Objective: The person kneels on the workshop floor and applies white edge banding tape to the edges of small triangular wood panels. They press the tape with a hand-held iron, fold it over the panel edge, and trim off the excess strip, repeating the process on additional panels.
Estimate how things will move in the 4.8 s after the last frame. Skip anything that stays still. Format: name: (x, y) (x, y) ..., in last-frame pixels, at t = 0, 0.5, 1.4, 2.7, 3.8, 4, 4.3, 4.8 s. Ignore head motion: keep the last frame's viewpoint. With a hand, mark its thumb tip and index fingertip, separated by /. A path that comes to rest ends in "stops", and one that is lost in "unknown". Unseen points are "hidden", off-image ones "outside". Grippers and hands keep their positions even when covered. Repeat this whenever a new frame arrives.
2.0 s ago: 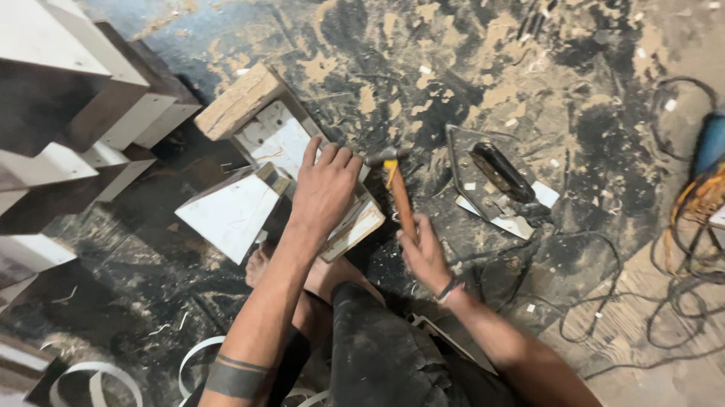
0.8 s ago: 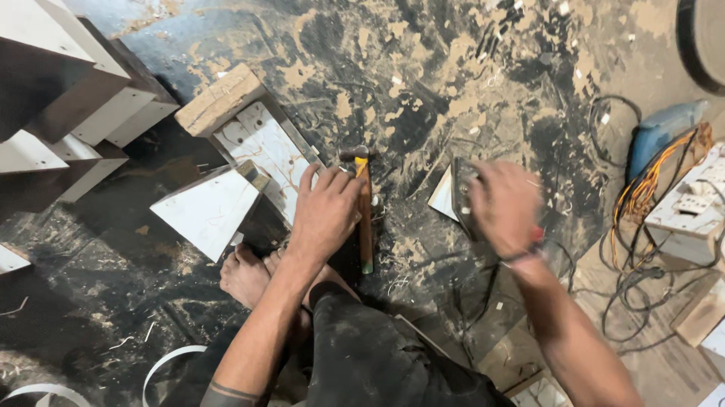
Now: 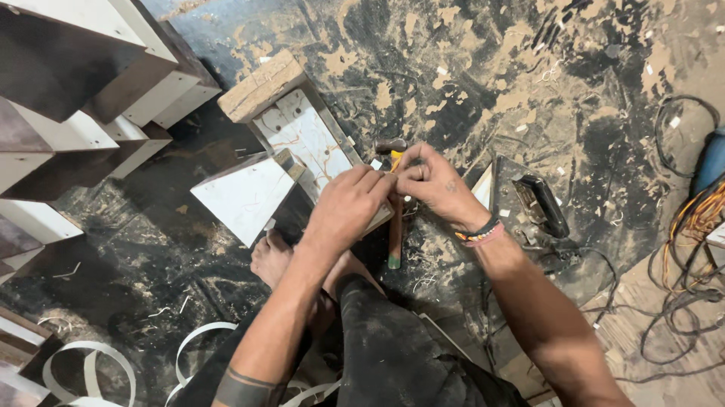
hammer with wooden handle: (397, 211) (397, 211) (431, 211) (408, 203) (426, 209) (429, 213) (425, 213) (423, 211)
left hand: (379, 199)/(388, 178) (369, 183)/(363, 179) (368, 145)/(366, 139) (361, 154)/(364, 153) (377, 159)/(386, 156) (371, 160)/(378, 160) (367, 162)/(377, 163) (369, 159)/(382, 157)
right hand: (397, 184)/(400, 166) (401, 174)/(408, 159) (419, 214)/(420, 204) (401, 214)/(408, 189) (421, 219)/(427, 196) (422, 224)/(427, 201) stops

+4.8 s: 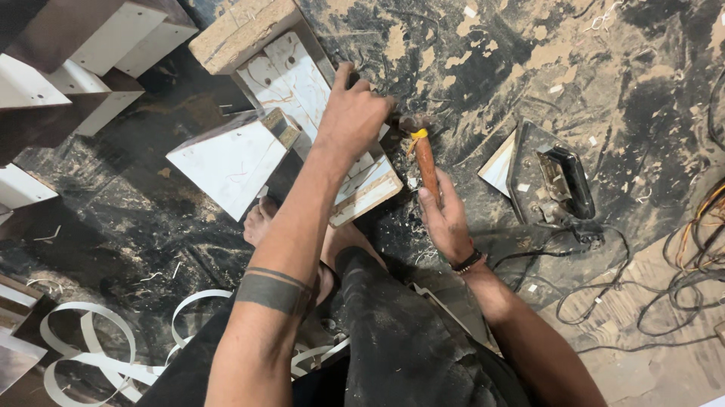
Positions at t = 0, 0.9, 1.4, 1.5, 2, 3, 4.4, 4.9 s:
hammer with wooden handle: (428, 174) (429, 173) (423, 173) (430, 164) (435, 163) (417, 113) stops
tapered laminated wooden piece: (230, 164) (230, 164) (230, 164) (230, 164) (230, 164) (260, 143) (266, 148) (255, 152)
small wooden stool: (294, 99) (296, 102) (296, 101) (295, 96) (293, 97) (320, 109) (331, 94) (321, 100)
left hand: (370, 111)/(386, 110) (372, 114)/(381, 112) (373, 110)/(379, 111) (370, 111)/(376, 114) (365, 103)/(388, 74) (260, 140)/(233, 123) (261, 132)/(211, 117) (254, 132)/(201, 120)
right hand: (422, 189)/(428, 166) (427, 189)/(433, 160) (425, 185)/(433, 157) (429, 180)/(437, 152) (426, 177)/(439, 149) (353, 189)/(372, 118) (346, 166)/(354, 81) (341, 157)/(347, 105)

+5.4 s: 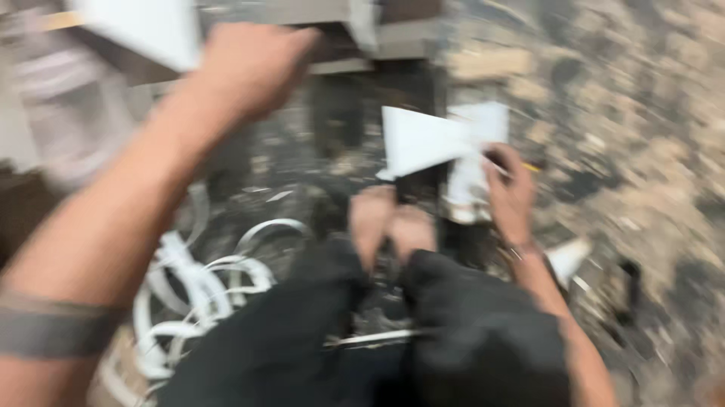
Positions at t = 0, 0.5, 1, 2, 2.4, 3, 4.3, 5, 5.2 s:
long tangled white edge banding tape: (193, 300) (193, 300) (166, 354) (94, 401) outside (204, 343) (174, 273) stops
short white edge banding strip: hidden hidden hidden hidden hidden hidden (356, 149) (433, 114) (433, 115)
left hand: (302, 74)/(302, 56) (227, 247)/(222, 238) (185, 192)/(185, 190) unknown
right hand: (487, 165)/(490, 149) (462, 192)/(462, 184) (435, 179)/(430, 169) (315, 190)/(302, 158) (277, 162)/(269, 151) (320, 186)/(309, 173) (393, 147)/(391, 134) (458, 127)/(462, 112) (458, 127)/(462, 113)

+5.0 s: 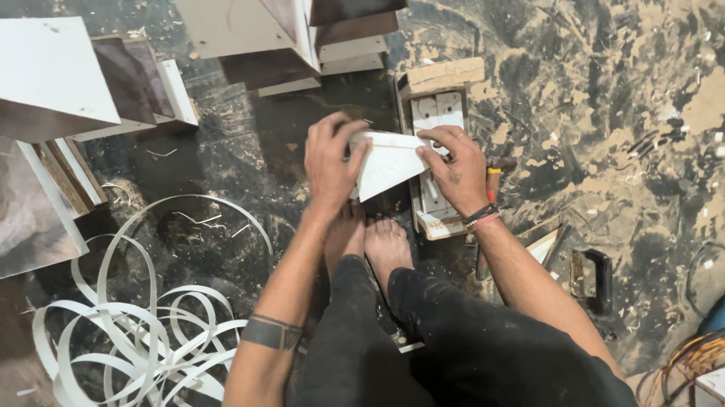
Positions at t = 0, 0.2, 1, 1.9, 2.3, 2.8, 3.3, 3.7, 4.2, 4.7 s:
clothes iron with black handle: (583, 278) (583, 278) (583, 278) (583, 278) (583, 278) (582, 283) (530, 245) (460, 164) (408, 146) (371, 146)
tapered laminated wooden piece: (387, 163) (395, 161) (406, 156) (450, 172) (453, 180) (424, 184) (385, 188) (342, 179) (313, 181) (319, 182)
left hand: (368, 143)/(362, 125) (365, 146)/(363, 128) (378, 144)/(378, 132) (372, 150)/(372, 138) (373, 149)/(372, 138) (377, 148)/(378, 136) (380, 145)/(379, 132) (380, 144)/(378, 132) (347, 130)/(325, 85) (322, 117)/(319, 102)
right hand: (421, 150)/(423, 134) (421, 150)/(423, 135) (424, 152)/(429, 127) (613, 291)/(631, 289) (602, 354)/(628, 369) (597, 272)/(605, 264) (551, 225)/(546, 222) (457, 155)/(473, 146) (417, 147)/(433, 130) (384, 144)/(398, 121)

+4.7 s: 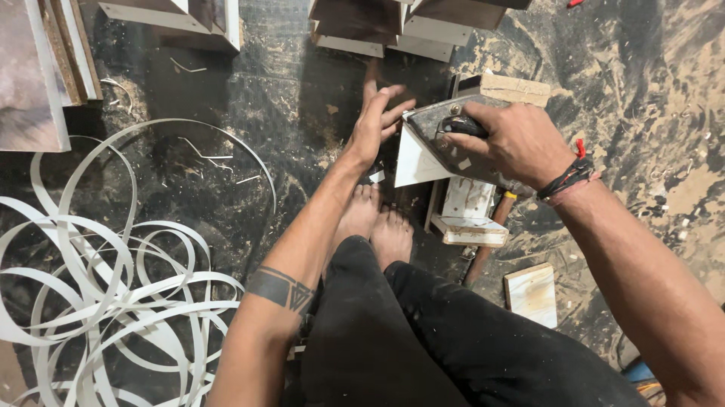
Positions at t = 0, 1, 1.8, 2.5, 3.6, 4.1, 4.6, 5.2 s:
clothes iron with black handle: (459, 136) (462, 135) (531, 168) (557, 315) (582, 304) stops
tapered laminated wooden piece: (421, 156) (422, 158) (438, 153) (435, 158) (423, 151) (420, 159) (431, 157) (429, 156)
short white edge banding strip: hidden hidden (447, 136) (449, 137) (423, 123) (431, 128) (438, 133) (439, 137)
left hand: (383, 90)/(375, 73) (390, 89)/(377, 60) (419, 133)/(426, 111) (418, 131)/(425, 116) (412, 125)/(414, 109) (413, 118)/(411, 93) (416, 118)/(414, 106) (412, 118)/(410, 109)
right hand: (451, 138)/(467, 121) (454, 137)/(472, 120) (529, 175)/(533, 160) (569, 291)/(577, 292) (429, 130)/(438, 123) (422, 79)/(431, 96) (452, 105)/(459, 127) (499, 92)/(481, 107)

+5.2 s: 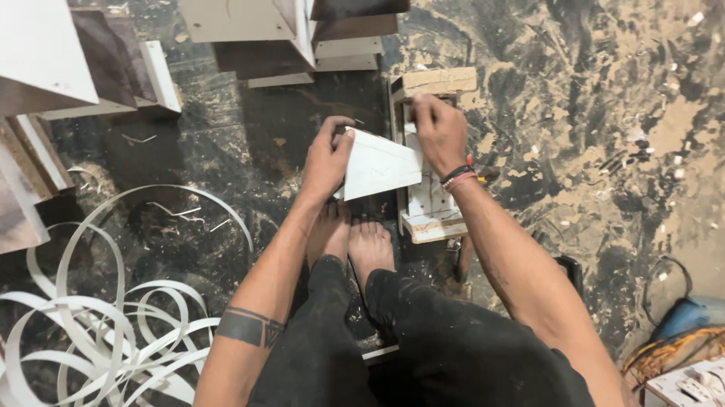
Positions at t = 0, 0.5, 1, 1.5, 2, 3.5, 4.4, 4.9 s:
tapered laminated wooden piece: (378, 164) (374, 171) (379, 165) (354, 176) (385, 170) (380, 177) (380, 150) (383, 148)
left hand: (350, 134)/(348, 125) (347, 136)/(346, 126) (349, 133)/(348, 124) (319, 163)/(322, 154) (356, 150)/(353, 135) (348, 139)/(349, 136) (339, 187)/(342, 177) (257, 247)/(236, 230)
right hand: (415, 90)/(410, 106) (346, 105)/(370, 115) (427, 94)/(415, 120) (426, 155)/(418, 161) (436, 159)/(432, 160) (426, 151)/(422, 165) (423, 159)/(427, 152) (436, 149)/(439, 145)

